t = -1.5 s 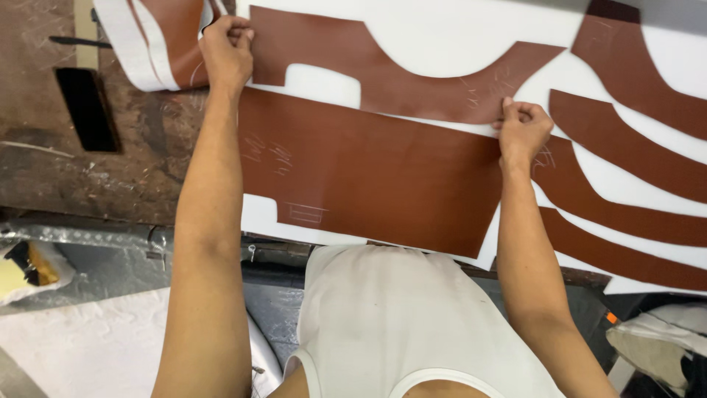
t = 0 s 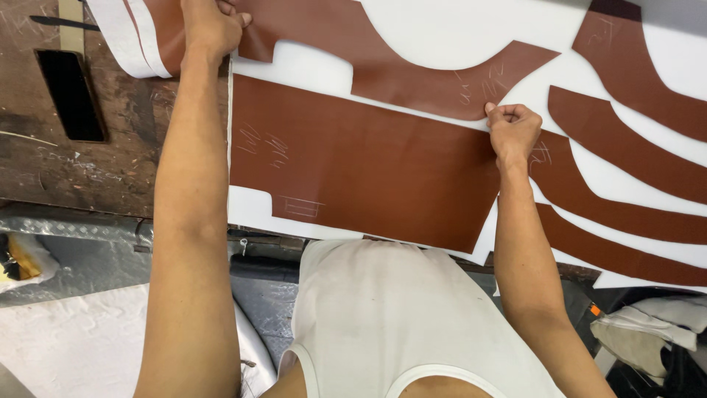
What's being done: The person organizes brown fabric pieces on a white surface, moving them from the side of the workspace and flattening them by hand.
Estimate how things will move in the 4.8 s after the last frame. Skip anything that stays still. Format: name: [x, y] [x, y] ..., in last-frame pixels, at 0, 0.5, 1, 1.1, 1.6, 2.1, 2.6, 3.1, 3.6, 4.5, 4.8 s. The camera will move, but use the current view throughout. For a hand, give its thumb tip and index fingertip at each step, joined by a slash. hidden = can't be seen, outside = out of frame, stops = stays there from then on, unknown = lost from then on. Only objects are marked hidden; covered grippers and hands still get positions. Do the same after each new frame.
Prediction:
brown curved fabric piece with notch: hidden hidden hidden hidden hidden hidden hidden hidden [264, 34] [371, 3] [380, 9]
stack of white-backed brown fabric pieces: [146, 33] [146, 33] [146, 33] [146, 33] [146, 33] [146, 33] outside outside outside stops
left hand: [247, 19]/[228, 16] [247, 16]/[236, 5] [382, 93]/[389, 55] [378, 106]/[387, 68] [387, 106]/[398, 70] [383, 112]/[391, 75] [189, 39]/[121, 18] [77, 8]/[83, 7] outside [321, 105]/[309, 75] [280, 24]/outside
right hand: [490, 107]/[492, 116] [493, 106]/[494, 116] [492, 103]/[494, 111] [491, 100]/[496, 109] outside outside outside outside outside outside [466, 3]/outside

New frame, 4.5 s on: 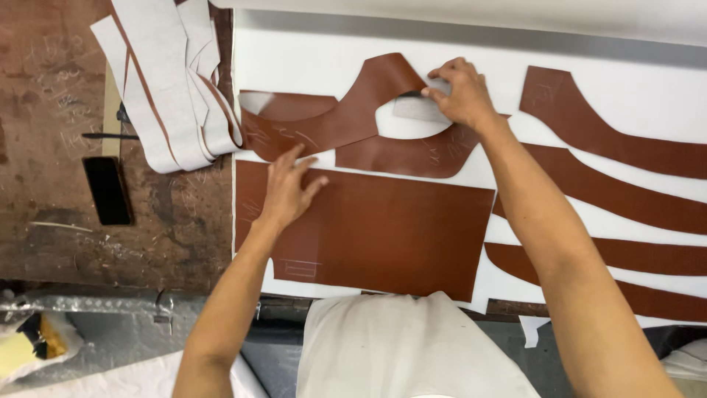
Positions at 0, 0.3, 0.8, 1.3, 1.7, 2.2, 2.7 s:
brown curved fabric piece with notch: [359, 108] [366, 111] [392, 80] [387, 80] [404, 72] [404, 74] [407, 78]
left hand: [323, 184]/[314, 162] [291, 128]/[252, 95] [288, 75]/[273, 67] [286, 66]/[272, 63] [297, 49]/[288, 37] [292, 40]/[281, 21] [303, 51]/[283, 40]
right hand: [425, 95]/[432, 78] [433, 102]/[437, 88] [485, 103]/[479, 93] [505, 77]/[516, 80] [528, 63]/[537, 65] [530, 66]/[539, 66] [527, 77]/[532, 79]

